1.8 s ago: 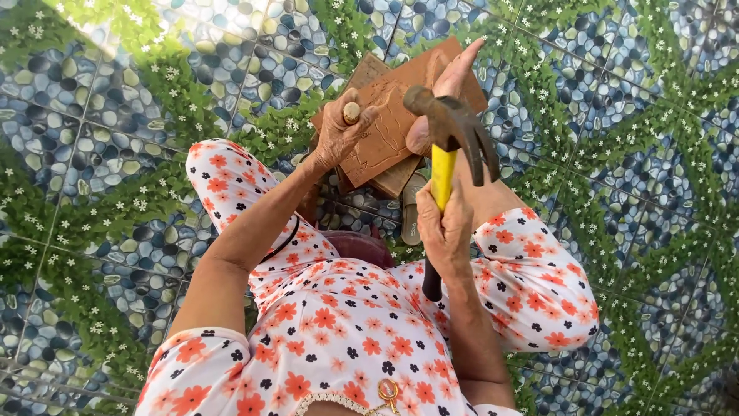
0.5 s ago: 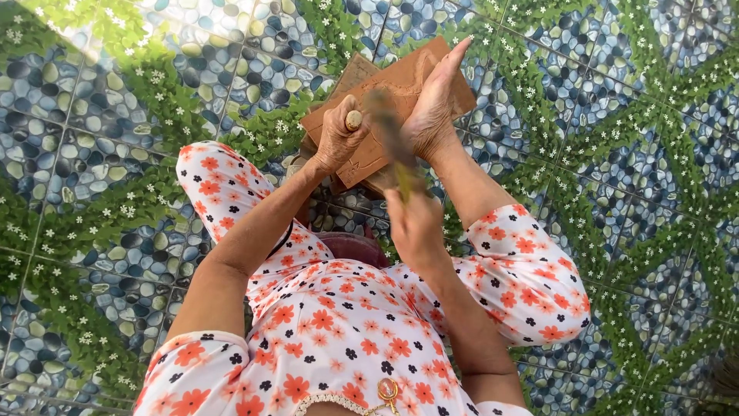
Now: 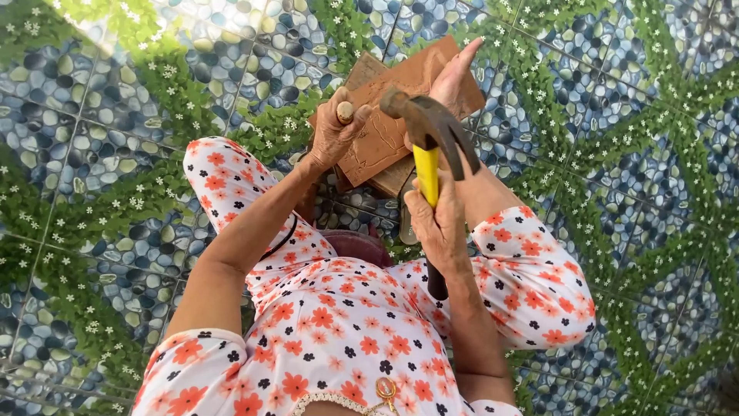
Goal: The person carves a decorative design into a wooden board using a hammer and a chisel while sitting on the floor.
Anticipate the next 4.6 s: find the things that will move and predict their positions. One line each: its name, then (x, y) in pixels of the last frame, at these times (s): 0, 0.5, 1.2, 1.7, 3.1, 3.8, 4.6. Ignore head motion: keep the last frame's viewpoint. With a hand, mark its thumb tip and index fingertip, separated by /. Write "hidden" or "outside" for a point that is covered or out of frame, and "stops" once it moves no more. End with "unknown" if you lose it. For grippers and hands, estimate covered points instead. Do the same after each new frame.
claw hammer with yellow and black handle: (427, 168) (396, 168) (450, 145) (423, 167) (410, 161) (422, 161) (419, 164)
wooden-handled chisel: (345, 113) (352, 116) (348, 109) (340, 107) (343, 109) (261, 131) (319, 111)
left hand: (371, 107)/(352, 114) (374, 111)/(359, 115) (371, 101)/(352, 109) (367, 105)/(351, 104) (366, 114)/(346, 111) (255, 108)/(254, 115) (342, 109)/(334, 111)
right hand: (412, 191)/(415, 183) (396, 187)/(390, 188) (445, 168)/(423, 171) (420, 187)/(406, 193) (405, 184)/(397, 184) (416, 183)/(407, 182) (415, 186)/(405, 183)

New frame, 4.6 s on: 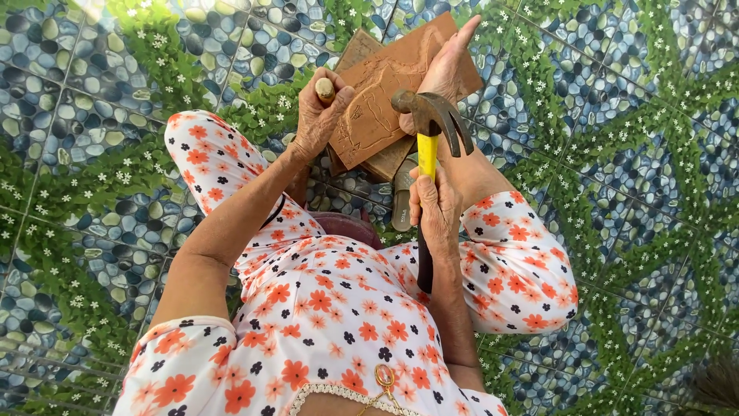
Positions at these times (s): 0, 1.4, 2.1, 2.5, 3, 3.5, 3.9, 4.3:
claw hammer with yellow and black handle: (427, 155) (407, 166) (401, 144) (429, 154) (447, 153) (443, 154) (447, 153) (430, 154)
wooden-handled chisel: (327, 92) (357, 117) (350, 103) (291, 91) (307, 129) (299, 109) (263, 77) (310, 82)
left hand: (351, 92)/(343, 93) (384, 117)/(374, 116) (382, 100)/(372, 111) (312, 75)/(304, 83) (317, 115)/(307, 112) (305, 86)/(301, 83) (279, 60)/(276, 73) (338, 72)/(329, 85)
right hand: (421, 176)/(411, 173) (406, 181)/(396, 164) (403, 162)/(395, 161) (422, 173)/(410, 175) (438, 175)/(423, 175) (436, 175)/(420, 173) (434, 175)/(425, 172) (420, 176)/(411, 172)

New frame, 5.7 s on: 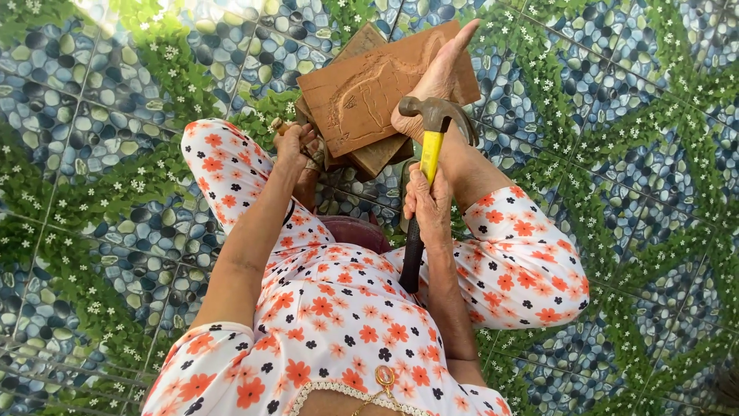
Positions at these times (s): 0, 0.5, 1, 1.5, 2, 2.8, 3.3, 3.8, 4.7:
claw hammer with yellow and black handle: (431, 154) (425, 157) (408, 157) (392, 157) (392, 157) (376, 158) (383, 155) (379, 160) (374, 154)
wooden-handled chisel: (292, 135) (304, 138) (264, 130) (312, 107) (319, 109) (337, 111) (327, 109) stops
left hand: (304, 130)/(296, 125) (314, 129)/(304, 122) (260, 100)/(266, 124) (342, 96)/(328, 115) (349, 98)/(335, 118) (357, 115)/(354, 114) (348, 104)/(348, 112) (354, 99)/(332, 121) (364, 107)/(353, 118)
right hand: (417, 172)/(413, 167) (412, 173)/(407, 171) (398, 174)/(394, 173) (382, 176)/(382, 172) (380, 176)/(383, 170) (373, 171)/(381, 155) (375, 169)/(380, 156) (372, 172)/(374, 166) (365, 163)/(368, 160)

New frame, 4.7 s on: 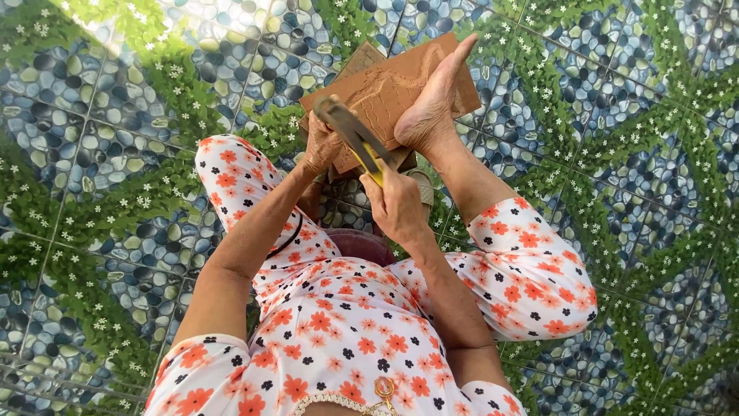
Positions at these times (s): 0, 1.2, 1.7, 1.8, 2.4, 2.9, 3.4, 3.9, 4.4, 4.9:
claw hammer with yellow and black handle: (373, 165) (401, 174) (360, 223) (354, 218) (363, 248) (362, 236) (359, 235) (359, 246) (357, 230) (356, 232)
wooden-handled chisel: (326, 122) (324, 141) (323, 159) (322, 161) (328, 176) (330, 167) stops
left hand: (363, 117)/(352, 129) (350, 122)/(336, 138) (343, 146)/(335, 153) (343, 150)/(334, 156) (348, 162)/(337, 164) (349, 151)/(333, 169) (346, 157)/(331, 167) (352, 154)/(341, 160) (350, 154)/(339, 161) (348, 152)/(332, 163)
right hand: (365, 174)/(368, 171) (390, 189)/(390, 184) (362, 222)/(361, 215) (362, 220)/(362, 213) (365, 245)/(365, 235) (367, 234)/(373, 231) stops

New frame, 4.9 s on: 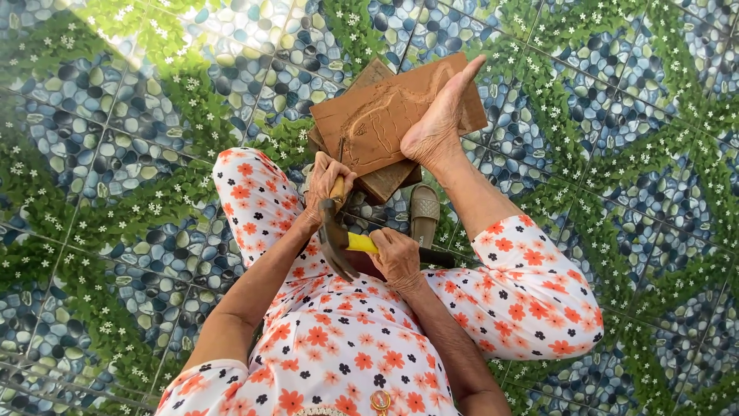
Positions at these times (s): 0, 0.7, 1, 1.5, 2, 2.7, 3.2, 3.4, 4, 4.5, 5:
left hand: (355, 163)/(338, 174) (358, 160)/(349, 168) (359, 162)/(347, 168) (358, 161)/(349, 163) (355, 167)/(340, 168) (356, 162)/(351, 163) (353, 169)/(346, 170) (353, 163)/(342, 165) (355, 164)/(349, 166) stops

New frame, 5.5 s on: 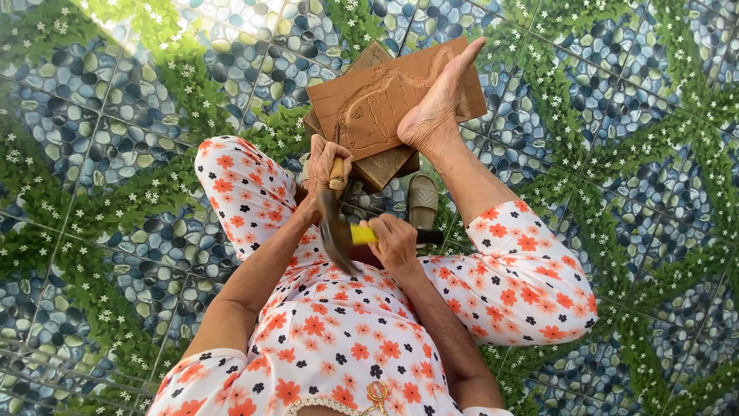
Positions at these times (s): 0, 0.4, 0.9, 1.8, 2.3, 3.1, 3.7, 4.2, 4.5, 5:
claw hammer with yellow and black handle: (363, 235) (363, 233) (363, 236) (362, 227) (363, 243) (364, 229) (366, 235) (369, 216) (368, 231) (366, 236)

